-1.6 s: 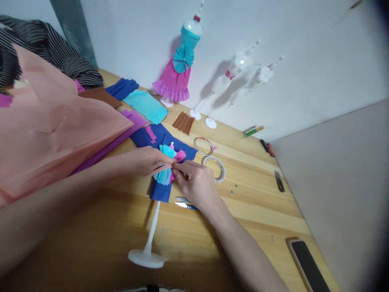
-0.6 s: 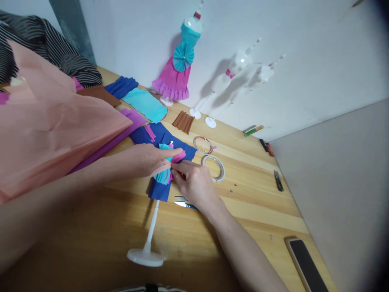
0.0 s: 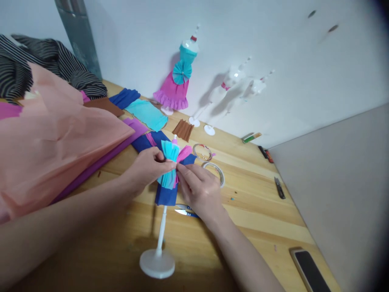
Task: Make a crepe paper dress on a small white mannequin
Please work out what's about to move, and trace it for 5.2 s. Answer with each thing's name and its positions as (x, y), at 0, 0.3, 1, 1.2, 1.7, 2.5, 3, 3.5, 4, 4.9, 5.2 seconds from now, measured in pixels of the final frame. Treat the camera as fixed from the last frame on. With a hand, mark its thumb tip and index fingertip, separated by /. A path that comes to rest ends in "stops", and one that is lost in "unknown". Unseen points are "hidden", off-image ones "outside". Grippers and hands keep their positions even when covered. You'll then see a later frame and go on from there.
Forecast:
small white mannequin with turquoise, pink and navy paper dress: (168, 180) (176, 180) (182, 173) (181, 172) (202, 179) (199, 176) (195, 172) (188, 173) (196, 182) (195, 181) (193, 179)
thin peach crepe paper strip: (173, 165) (181, 165) (186, 176) (193, 176) (194, 182) (196, 178) (198, 173) (195, 173) (181, 199) (183, 194) (189, 186)
left hand: (175, 164)/(163, 163) (188, 165)/(184, 160) (190, 176)/(184, 168) (195, 174)/(190, 163) (207, 190)/(202, 180) (202, 183)/(194, 177) (203, 178)/(200, 164) (207, 167)/(198, 151) (210, 182)/(202, 159) (208, 178)/(204, 161) (207, 174)/(202, 158)
right hand: (180, 172)/(174, 167) (189, 176)/(178, 163) (198, 196)/(190, 176) (209, 197)/(204, 183) (220, 184)/(224, 203) (216, 185)/(208, 185) (218, 186)/(213, 184) (215, 184)/(210, 185) (217, 171)/(219, 181) (220, 167)/(219, 184) (226, 170)/(223, 184)

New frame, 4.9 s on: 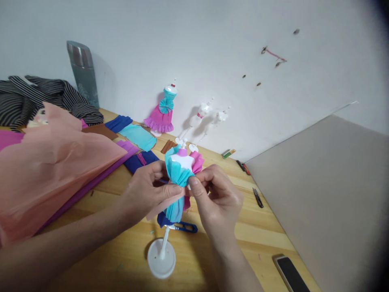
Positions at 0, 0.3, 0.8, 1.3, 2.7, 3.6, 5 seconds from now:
small white mannequin with turquoise, pink and navy paper dress: (177, 190) (176, 189) (177, 188) (176, 187) (162, 172) (170, 180) (203, 211)
thin peach crepe paper strip: (168, 201) (173, 194) (174, 194) (173, 194) (169, 170) (191, 193) (208, 266)
left hand: (186, 187)/(183, 174) (184, 183)/(182, 172) (183, 184)/(182, 173) (183, 184)/(182, 171) (174, 166)/(165, 163) (184, 181)/(181, 170) (193, 230)/(196, 209)
right hand: (192, 177)/(193, 190) (196, 179)/(194, 189) (192, 176)/(193, 187) (200, 175)/(198, 175) (175, 189)/(175, 198) (198, 184)/(194, 177) (212, 187)/(219, 181)

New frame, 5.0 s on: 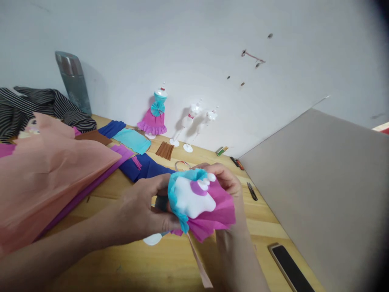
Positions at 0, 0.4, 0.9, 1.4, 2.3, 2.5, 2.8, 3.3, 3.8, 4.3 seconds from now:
small white mannequin with turquoise, pink and navy paper dress: (191, 206) (192, 206) (191, 203) (191, 203) (191, 204) (191, 200) (189, 197) (183, 184) (179, 178) (177, 178)
thin peach crepe paper strip: (197, 255) (199, 256) (202, 249) (204, 248) (204, 250) (204, 244) (201, 234) (199, 223) (195, 213) (198, 221)
left hand: (183, 224)/(186, 206) (187, 220)/(195, 202) (185, 217)/(190, 200) (186, 217)/(185, 207) (187, 219)/(186, 209) (187, 217)/(191, 204) (188, 211)/(189, 200) (183, 200)/(184, 188) (183, 191)/(180, 182) (176, 187)/(176, 185)
right hand: (197, 183)/(203, 177) (205, 186)/(210, 184) (232, 179)/(208, 176) (207, 179)/(207, 183) (203, 174)/(214, 172) (204, 170)/(214, 165) (205, 169)/(214, 169) (227, 166)/(229, 148) (214, 172)/(201, 182) (179, 188)/(181, 183)

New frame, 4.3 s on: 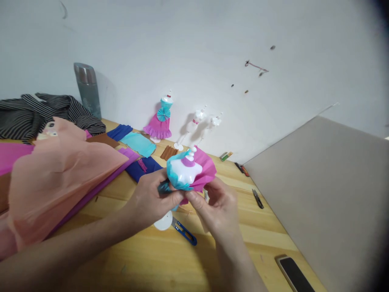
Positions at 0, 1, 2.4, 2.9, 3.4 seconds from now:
small white mannequin with turquoise, pink and navy paper dress: (183, 181) (181, 181) (165, 180) (164, 176) hidden
thin peach crepe paper strip: (203, 223) (177, 192) (173, 173) (171, 171) hidden
left hand: (182, 190)/(182, 187) (185, 193)/(176, 192) (171, 172)/(169, 176) (170, 170)/(168, 172) unknown
right hand: (185, 191)/(186, 185) (184, 188)/(187, 189) (177, 185)/(179, 198) (171, 192)/(171, 209) (199, 181)/(193, 176)

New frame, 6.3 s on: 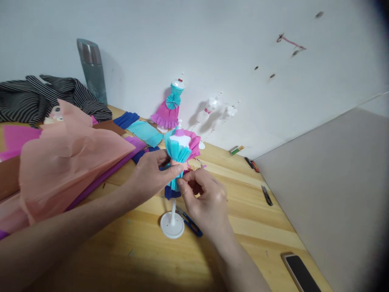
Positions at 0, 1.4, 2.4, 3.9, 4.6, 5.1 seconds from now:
small white mannequin with turquoise, pink and navy paper dress: (177, 170) (173, 168) (172, 156) (161, 190) (162, 194) (162, 194)
thin peach crepe paper strip: (181, 165) (182, 162) hidden (163, 188) (162, 196) (167, 188)
left hand: (185, 166)/(182, 168) (181, 167)/(177, 160) unknown
right hand: (181, 179)/(182, 188) (180, 203)/(187, 208) (164, 190)/(167, 194) (147, 240)/(157, 247) (181, 214)/(179, 223) (183, 196)/(180, 190)

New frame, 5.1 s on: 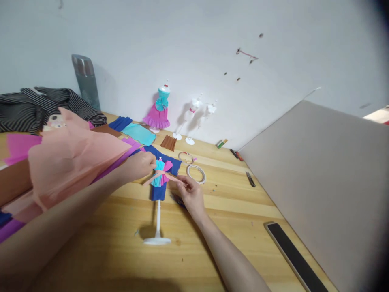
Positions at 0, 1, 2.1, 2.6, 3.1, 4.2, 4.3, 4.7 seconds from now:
left hand: (154, 165)/(151, 170) (155, 163)/(150, 167) (153, 91)/(155, 108) (160, 66)/(165, 95) (165, 116)/(163, 129) (150, 148)/(151, 150) stops
right hand: (177, 183)/(175, 178) (171, 183)/(177, 196) (138, 184)/(124, 176) (120, 187)/(107, 189) (169, 168)/(169, 174) (176, 163)/(174, 166) stops

